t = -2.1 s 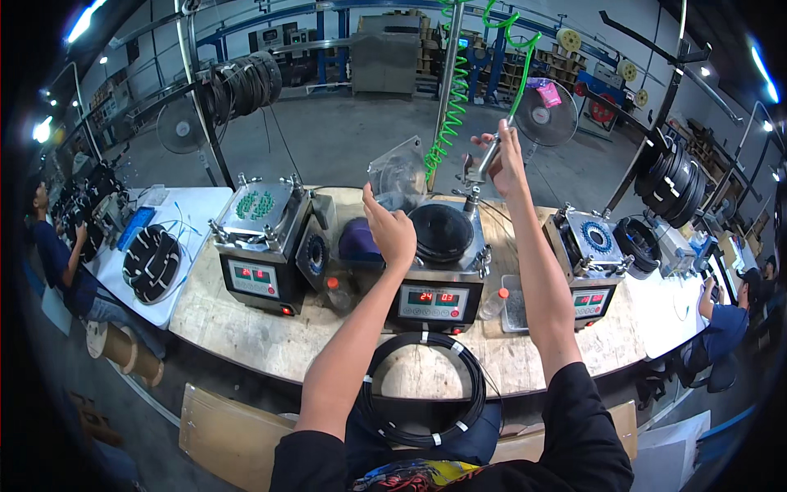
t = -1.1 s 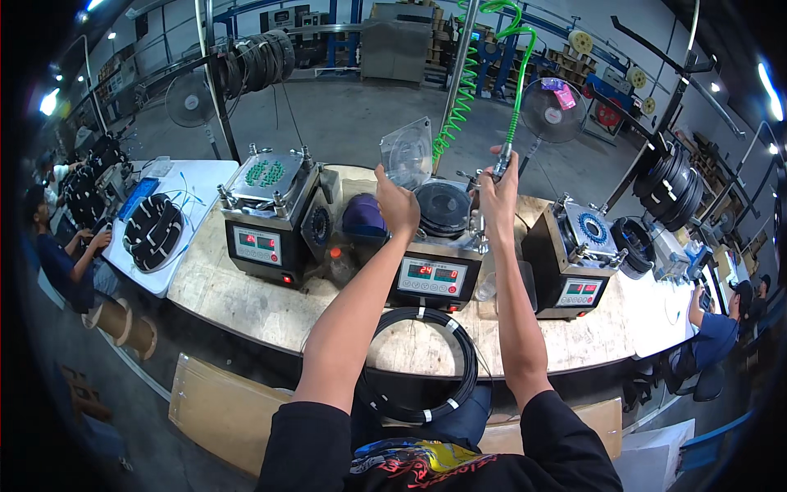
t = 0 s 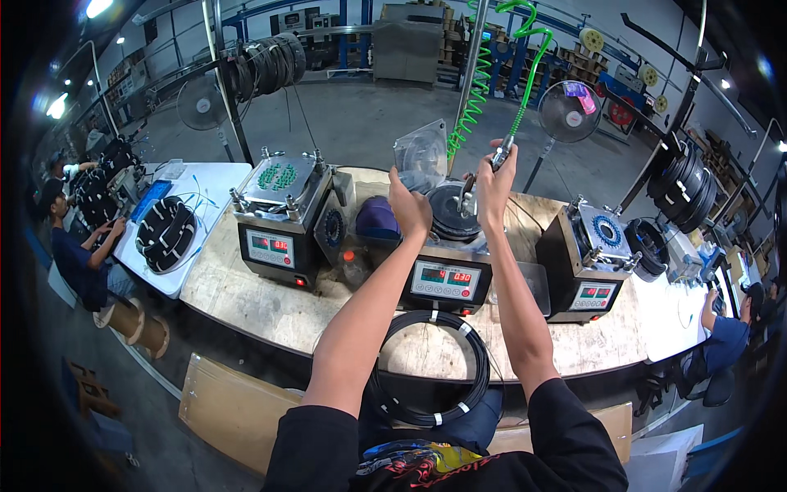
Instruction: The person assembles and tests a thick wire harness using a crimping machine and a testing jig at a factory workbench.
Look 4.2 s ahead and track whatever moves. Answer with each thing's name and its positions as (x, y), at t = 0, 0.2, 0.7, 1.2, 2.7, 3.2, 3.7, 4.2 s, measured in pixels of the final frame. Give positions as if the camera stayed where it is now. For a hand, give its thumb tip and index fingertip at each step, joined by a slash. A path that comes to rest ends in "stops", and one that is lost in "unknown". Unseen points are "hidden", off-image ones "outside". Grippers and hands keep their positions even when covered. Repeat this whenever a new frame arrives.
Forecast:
air blow gun with green coiled hose: (498, 159) (521, 161) (559, 177) (541, 191) (573, 180) (530, 138) (483, 142) (488, 165)
left hand: (411, 193)/(397, 167) (412, 193)/(394, 168) (455, 222)/(466, 202) (445, 231)/(467, 226) (460, 232)/(466, 215) (435, 187)/(441, 179) (417, 187)/(412, 167) (419, 189)/(419, 174)
right hand: (490, 157)/(496, 145) (508, 155)/(517, 146) (541, 179)/(548, 160) (523, 199)/(530, 177) (557, 174)/(564, 157) (517, 127)/(517, 122) (471, 133)/(475, 134) (480, 165)/(484, 158)

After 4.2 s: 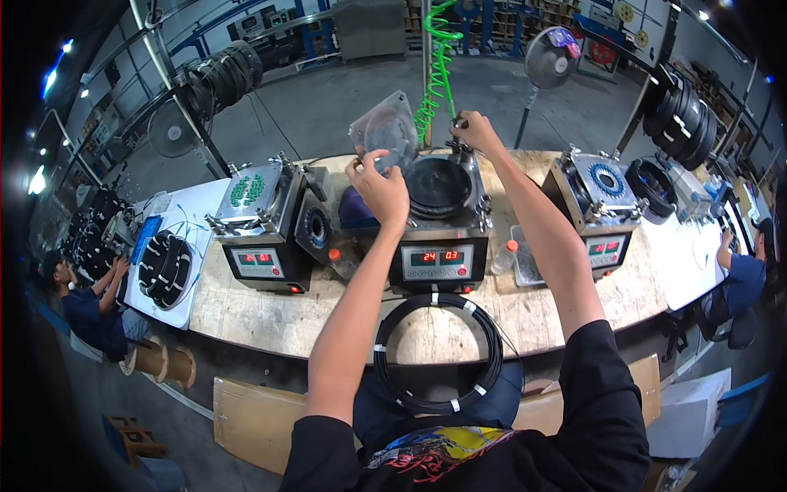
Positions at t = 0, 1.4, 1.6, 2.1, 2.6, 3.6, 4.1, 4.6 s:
square metal fixture plate with green connectors: (385, 132) (378, 133) (381, 132) (386, 132) (379, 129) (378, 133) (378, 144) (433, 142)
clear bottle with orange cap: (504, 257) (463, 174) (436, 179) (426, 148) (415, 180) (496, 254) stops
left hand: (386, 171)/(381, 155) (375, 176)/(374, 156) (377, 176)/(376, 155) (383, 176)/(379, 156) (379, 175)/(375, 155) (371, 164)/(354, 154) (369, 170)/(359, 178) (399, 175)/(399, 121)
right hand: (450, 129)/(453, 120) (486, 175)/(474, 153) (458, 170)/(440, 159) (437, 143)/(434, 141) (429, 172)/(423, 171) (493, 265)/(505, 241) (502, 201)/(504, 185) (468, 139)/(467, 134)

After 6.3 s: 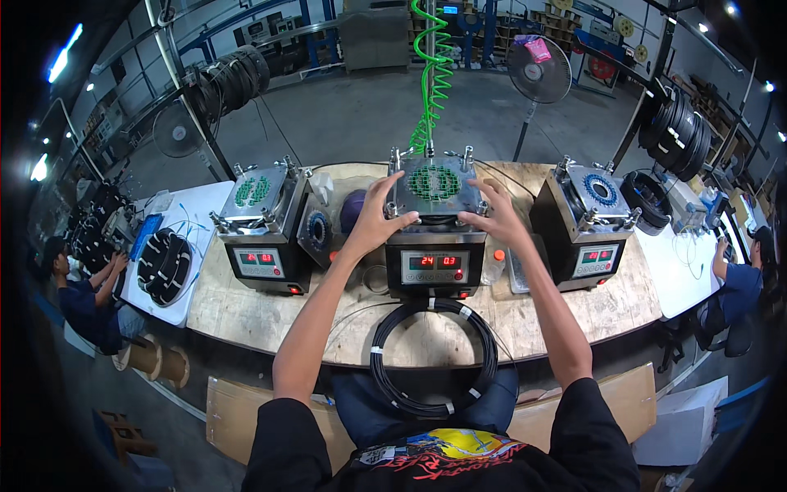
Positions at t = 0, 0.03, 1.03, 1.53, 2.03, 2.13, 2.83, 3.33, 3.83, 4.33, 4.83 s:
black cable coil with white tape: (433, 355) (433, 355) (433, 355) (433, 355) (448, 352) (461, 352) (605, 276) (608, 233) (604, 233) (619, 237) (626, 237)
left hand: (415, 219)/(402, 175) (418, 217)/(405, 172) (397, 169)/(395, 153) (400, 323)/(389, 297) (405, 327)/(392, 307) (418, 328)/(405, 308) (573, 249)/(550, 242) (574, 208)/(557, 214) (561, 205)/(550, 210) (579, 242)/(576, 248) (613, 263)/(611, 269)
right hand: (464, 220)/(471, 181) (460, 217)/(470, 179) (471, 167)/(469, 152) (478, 315)/(489, 297) (485, 335)/(498, 323) (501, 337)/(513, 322) (632, 256)/(635, 245) (630, 218)/(626, 210) (625, 221)/(618, 212) (649, 253)/(642, 264) (622, 265)/(613, 260)

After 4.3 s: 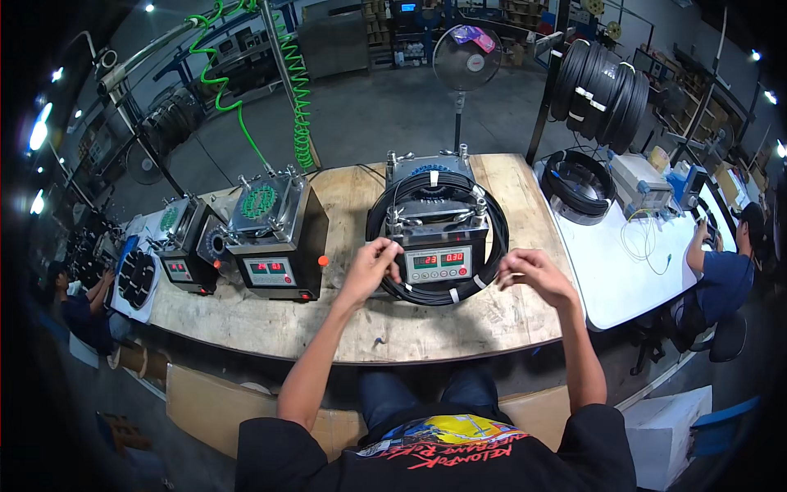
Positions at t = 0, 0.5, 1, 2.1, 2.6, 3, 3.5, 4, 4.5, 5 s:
left hand: (398, 247)/(404, 253) (430, 272)/(442, 278) (361, 253)/(351, 252) (355, 182)/(352, 172) (382, 162)/(391, 163) (386, 154)/(393, 153) (399, 152)/(402, 157) (412, 164)/(409, 160) (419, 168)/(418, 160) (419, 172)/(422, 160)
right hand: (509, 258)/(503, 272) (450, 274)/(445, 267) (531, 236)/(535, 233) (494, 170)/(495, 155) (449, 154)/(450, 145) (451, 163)/(447, 160) (443, 162)/(441, 161) (447, 170)/(441, 166) (453, 158)/(451, 156) (453, 159)/(450, 156)

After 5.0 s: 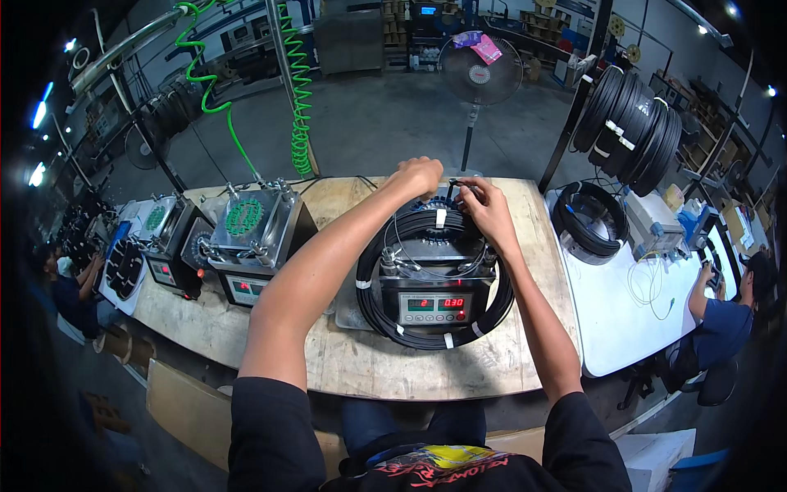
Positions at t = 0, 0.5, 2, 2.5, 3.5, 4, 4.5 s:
left hand: (421, 198)/(426, 184) (433, 161)/(435, 168) (423, 187)/(434, 182) (397, 169)/(394, 181) (372, 174)/(375, 175) (416, 280)/(397, 273) (375, 265)/(373, 264)
right hand: (462, 188)/(459, 184) (469, 152)/(472, 155) (489, 162)/(488, 167) (509, 226)/(506, 220) (507, 250)/(504, 238) stops

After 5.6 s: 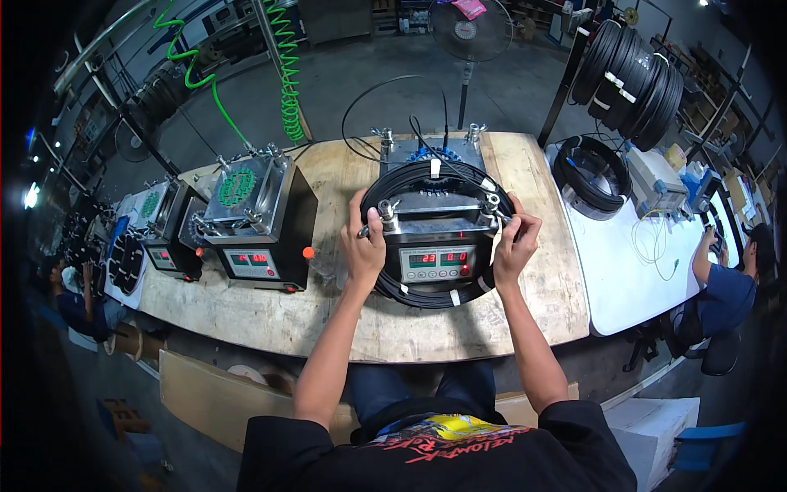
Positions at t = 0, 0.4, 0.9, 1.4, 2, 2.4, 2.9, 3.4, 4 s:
left hand: (371, 209)/(366, 191) (371, 212)/(368, 193) (372, 211)/(367, 193) (373, 211)/(367, 193) (374, 209)/(368, 190) (372, 209)/(367, 190) (379, 209)/(368, 189) (377, 208)/(369, 188) (371, 219)/(351, 202)
right hand: (515, 219)/(516, 212) (517, 216)/(512, 223) (516, 215)/(509, 230) (511, 225)/(520, 224) (482, 255)/(509, 232) (460, 272)/(489, 234) (478, 262)/(511, 233) (520, 208)/(509, 221) (522, 211)/(523, 205)

